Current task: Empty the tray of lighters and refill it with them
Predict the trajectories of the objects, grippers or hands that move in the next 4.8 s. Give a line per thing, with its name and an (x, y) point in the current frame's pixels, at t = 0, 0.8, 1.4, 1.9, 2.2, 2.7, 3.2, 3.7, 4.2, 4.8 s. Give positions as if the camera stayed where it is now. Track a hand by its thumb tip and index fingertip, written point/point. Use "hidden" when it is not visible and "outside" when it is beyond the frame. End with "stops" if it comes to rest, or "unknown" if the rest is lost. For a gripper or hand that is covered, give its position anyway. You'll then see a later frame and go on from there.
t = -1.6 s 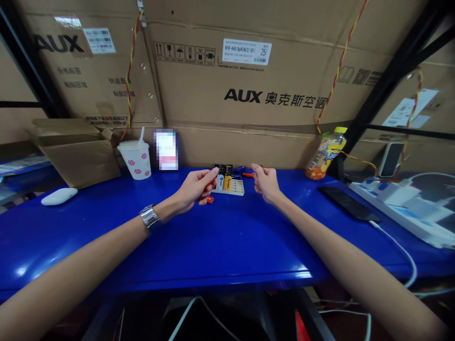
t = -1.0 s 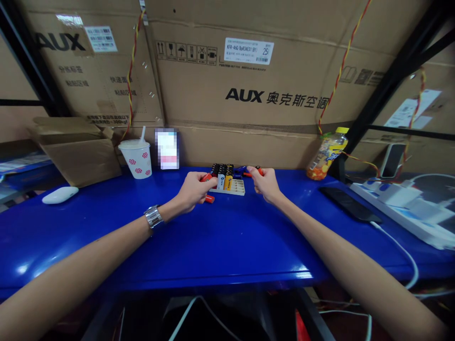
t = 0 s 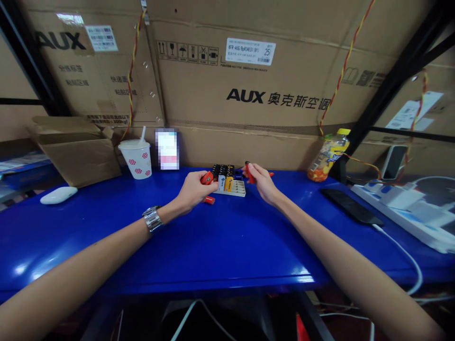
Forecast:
red lighter: (209, 200) (209, 200) (209, 200) (205, 199) (211, 198) (218, 196) (208, 180) (209, 182) (209, 182) (214, 185)
orange-red lighter: (250, 173) (237, 173) (241, 170) (236, 176) (236, 176) (236, 176) (236, 176) (236, 176) (236, 176) hidden
orange-red lighter: hidden hidden hidden hidden (251, 175) (251, 177) (262, 170) (260, 171) (245, 170) (236, 179)
left hand: (220, 186)/(207, 185) (224, 190)/(213, 189) (213, 192)/(218, 184) (202, 201)/(202, 198) (208, 201)/(208, 197) (221, 196)/(219, 201) (220, 175)/(210, 190) (218, 186)/(208, 191) (217, 188)/(210, 191) (220, 193)/(215, 190)
right hand: (248, 163)/(244, 170) (240, 171)/(239, 162) (248, 168)/(251, 168) (245, 170)/(244, 161) (252, 177)/(252, 173) (254, 183)/(252, 182) (249, 165)/(263, 177) (248, 171)/(261, 178) (240, 170)/(242, 173) (237, 173)/(240, 170)

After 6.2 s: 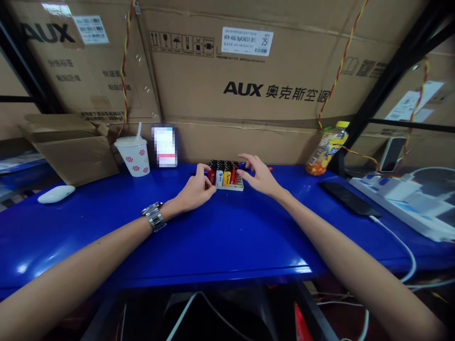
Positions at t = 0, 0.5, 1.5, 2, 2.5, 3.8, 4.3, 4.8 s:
white lighter tray: (228, 185) (228, 185) (228, 185) (228, 185) (228, 185) (225, 183) (215, 191) (220, 191)
orange-red lighter: (269, 169) (269, 169) (257, 167) (254, 162) (258, 167) (228, 185) stops
dark blue lighter: hidden hidden (198, 181) (200, 178) (199, 178) (190, 169) (181, 166) hidden
left hand: (213, 187)/(212, 173) (210, 184)/(209, 170) (198, 181)/(197, 179) (200, 182)/(200, 179) (200, 182)/(198, 179) (196, 169)/(192, 175) (185, 169)/(185, 168) (202, 194)/(203, 160)
right hand: (238, 171)/(238, 159) (240, 168)/(241, 156) (255, 173)/(258, 169) (245, 160)/(250, 164) (262, 155)/(253, 168) (232, 189)/(234, 167) (234, 170)/(232, 164) (222, 177)/(213, 167)

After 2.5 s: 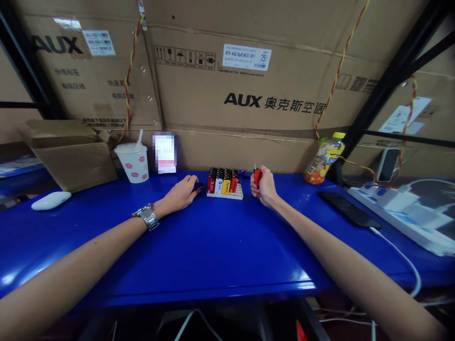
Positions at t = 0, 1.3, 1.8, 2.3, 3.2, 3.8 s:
white lighter tray: (225, 192) (224, 191) (215, 200) (220, 199) (207, 191) (217, 185)
orange-red lighter: (257, 176) (228, 194) stops
dark blue lighter: (198, 186) (189, 176) (181, 173) hidden hidden hidden
dark blue lighter: (246, 174) (246, 174) (246, 174) (246, 174) hidden (243, 210)
left hand: (199, 190)/(197, 187) (195, 177)/(192, 183) (185, 177)/(185, 176) (201, 202)/(202, 168) (194, 194)/(198, 176) (201, 182)/(192, 175)
right hand: (262, 164)/(253, 177) (232, 198)/(233, 175) (234, 178)/(231, 172) (221, 185)/(213, 174) unknown

